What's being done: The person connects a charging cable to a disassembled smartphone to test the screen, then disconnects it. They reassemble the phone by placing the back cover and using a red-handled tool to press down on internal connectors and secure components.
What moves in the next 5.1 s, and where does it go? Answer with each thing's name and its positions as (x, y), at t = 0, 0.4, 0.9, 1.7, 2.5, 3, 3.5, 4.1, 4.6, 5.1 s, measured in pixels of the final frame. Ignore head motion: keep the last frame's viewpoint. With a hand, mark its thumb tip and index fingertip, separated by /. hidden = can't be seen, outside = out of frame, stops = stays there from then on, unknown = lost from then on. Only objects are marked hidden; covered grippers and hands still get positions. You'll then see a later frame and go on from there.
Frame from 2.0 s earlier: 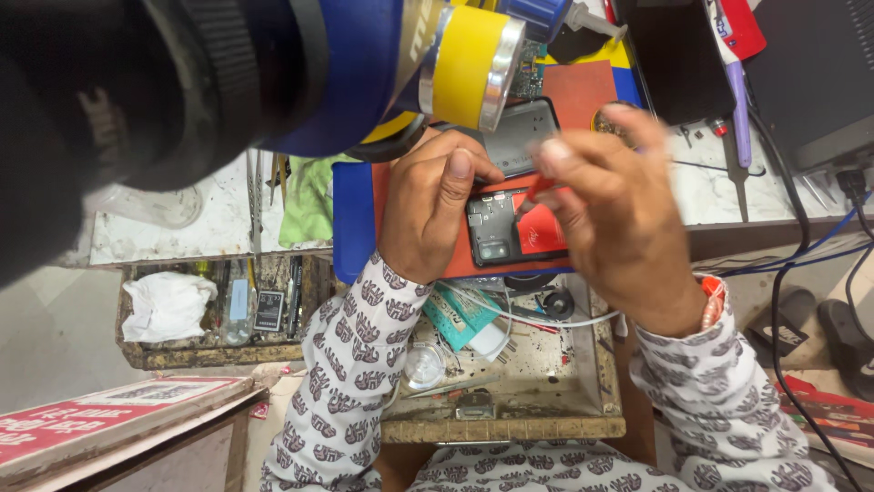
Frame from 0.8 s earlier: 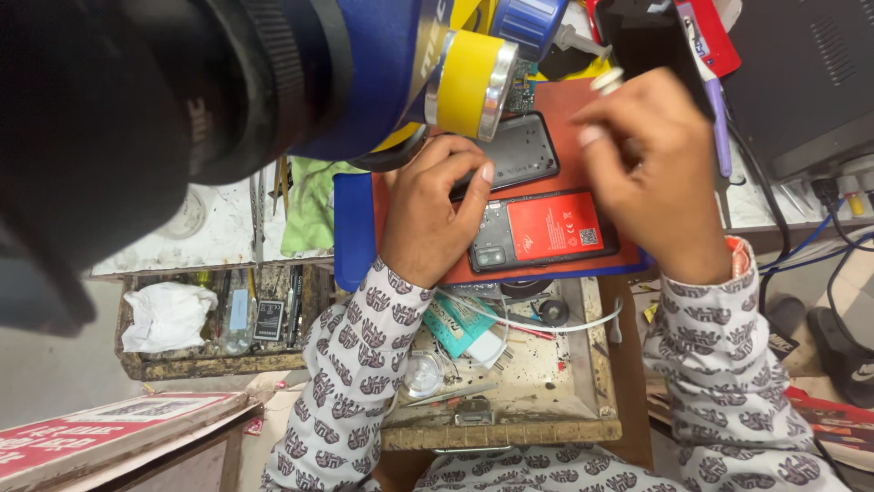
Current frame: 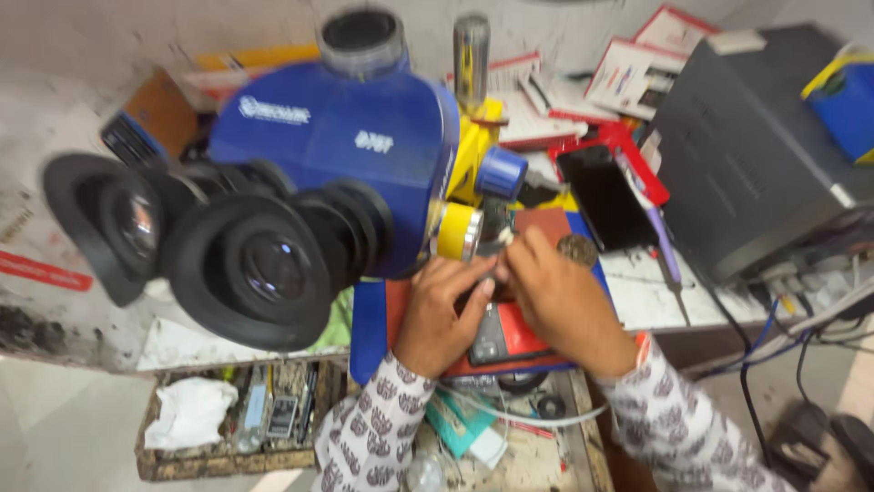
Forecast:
red and white precision screwdriver: (511, 249) (534, 254) (554, 252) (535, 262) (513, 269) (503, 277) (493, 268) (494, 269) (500, 268) (528, 233)
left hand: (489, 286)/(490, 264) (492, 296)/(492, 281) (500, 301)/(493, 292) (497, 298)/(492, 294) (470, 302)/(484, 299) (468, 295)/(485, 292) (466, 294)/(487, 292) (467, 293)/(484, 292) stops
right hand: (504, 274)/(512, 263) (497, 279)/(532, 269) (552, 264)/(572, 218) (528, 276)/(562, 239) (512, 282)/(529, 240) (490, 283)/(506, 248) (499, 275)/(498, 239) (500, 272)/(496, 251) (497, 277)/(501, 238) (519, 259)/(522, 247)

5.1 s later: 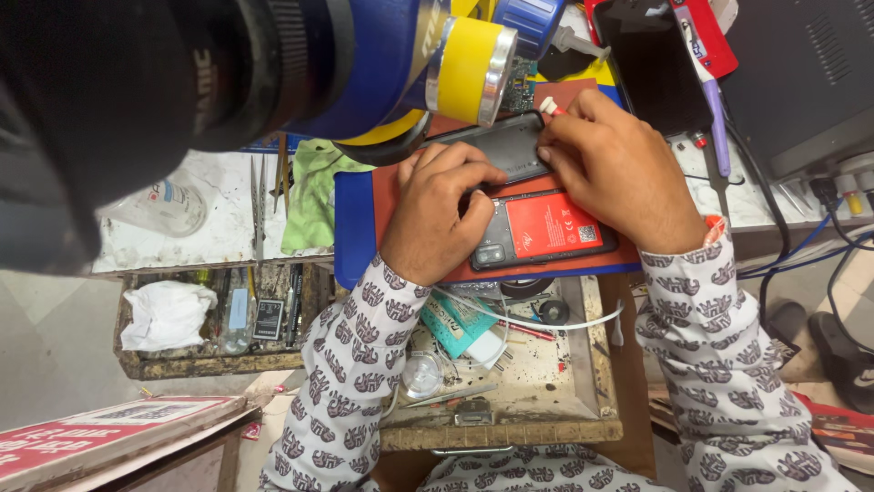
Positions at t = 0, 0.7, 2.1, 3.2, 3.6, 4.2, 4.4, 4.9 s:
red and white precision screwdriver: (557, 118) (525, 129) (546, 165) (516, 177) (513, 178) (516, 180) (516, 179) (509, 182)
left hand: (480, 195)/(498, 186) (496, 179)/(502, 165) (508, 207)/(505, 198) (462, 207)/(478, 218) (462, 202)/(476, 216) (460, 203)/(476, 217) (460, 203)/(476, 217) (456, 198)/(476, 201)
right hand: (543, 152)/(548, 137) (505, 170)/(523, 155) (524, 175)/(584, 121) (506, 198)/(535, 146) (501, 197)/(531, 145) (503, 198)/(537, 148) (502, 198)/(536, 147) (487, 210)/(524, 143)

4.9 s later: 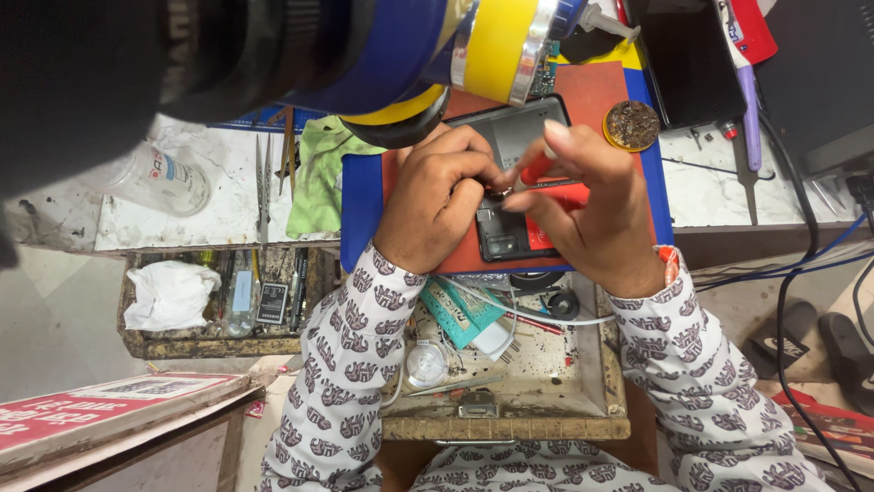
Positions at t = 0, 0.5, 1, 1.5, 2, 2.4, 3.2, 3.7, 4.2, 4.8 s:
red and white precision screwdriver: (534, 169) (524, 166) (532, 171) (528, 165) (511, 180) (539, 158) (564, 97) (557, 95) (559, 128) (597, 114)
left hand: (474, 184)/(495, 189) (468, 180)/(491, 184) (471, 180)/(489, 188) (469, 179)/(488, 186) (470, 179)/(488, 188) (474, 178)/(490, 185) (486, 181)/(501, 177) (501, 169)/(509, 163) (509, 179)/(509, 162) (506, 181)/(496, 170)
right hand: (508, 198)/(555, 128) (525, 188)/(544, 138) (516, 182)/(512, 131) (530, 175)/(534, 127) (510, 195)/(521, 144) (536, 168)/(571, 110) (546, 143)/(564, 134) (540, 137)/(556, 130) (521, 162)/(532, 157) (533, 165)/(546, 119)

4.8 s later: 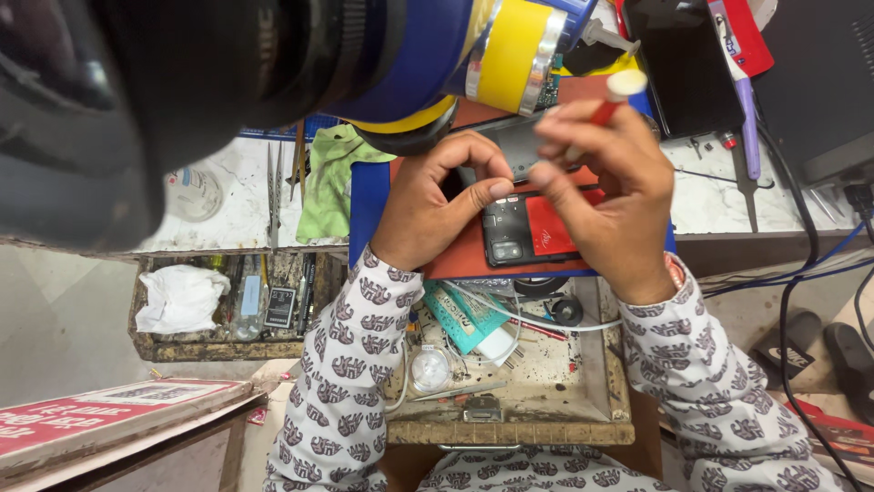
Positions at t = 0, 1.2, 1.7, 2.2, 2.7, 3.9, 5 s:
red and white precision screwdriver: (595, 123) (587, 144) (527, 180) (511, 187) (511, 189) (499, 199) (630, 118)
left hand: (508, 187)/(498, 176) (526, 201)/(516, 192) (497, 252)/(482, 236) (506, 270)/(483, 229) (499, 271)/(478, 237) (500, 259)/(475, 242) (500, 261)/(477, 240)
right hand: (534, 171)/(547, 127) (543, 166)/(634, 102) (510, 210)/(550, 130) (503, 212)/(520, 145) (505, 212)/(522, 151) (506, 204)/(498, 162) (628, 105)/(672, 100)

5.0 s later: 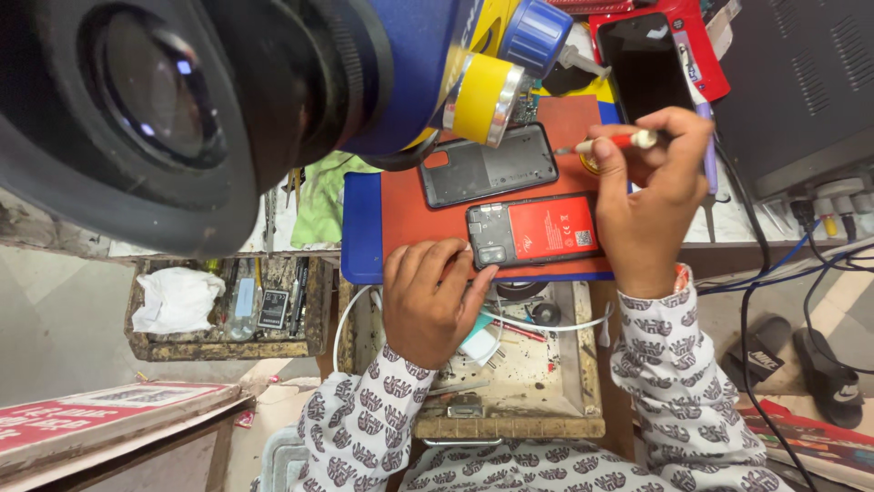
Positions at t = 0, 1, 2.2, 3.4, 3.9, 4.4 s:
red and white precision screwdriver: (608, 144) (557, 205) (622, 206) (581, 225) (571, 243) (553, 215)
left hand: (490, 270)/(468, 251) (481, 244)/(476, 236) (511, 252)/(512, 234) (508, 273)/(508, 263) (500, 279)/(499, 269) (475, 260)/(475, 222)
right hand: (605, 132)/(643, 130) (573, 198)/(612, 179) (627, 208)/(664, 174) (585, 228)/(625, 190) (576, 240)/(626, 217) (536, 240)/(588, 176)

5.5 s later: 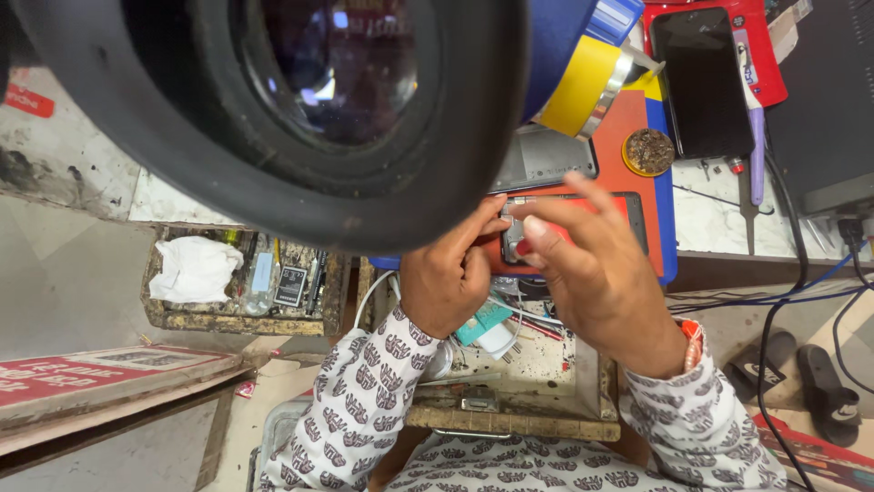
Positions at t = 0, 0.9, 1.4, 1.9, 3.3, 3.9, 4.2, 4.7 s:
red and white precision screwdriver: (524, 247) (523, 257) (534, 249) (634, 151) (628, 181) (640, 187) (640, 189) (652, 184)
left hand: (468, 247)/(498, 196) (467, 246)/(496, 196) (469, 244)/(502, 196) (472, 244)/(505, 197) (539, 168)/(527, 150) (541, 175)/(539, 162) (542, 178)/(538, 167) (548, 203)/(545, 196)
right hand: (526, 261)/(536, 227) (516, 267)/(530, 245) (521, 260)/(557, 225) (617, 142)/(668, 145) (619, 174)/(678, 179) (629, 180)/(685, 190) (623, 183)/(681, 191) (627, 182)/(729, 168)

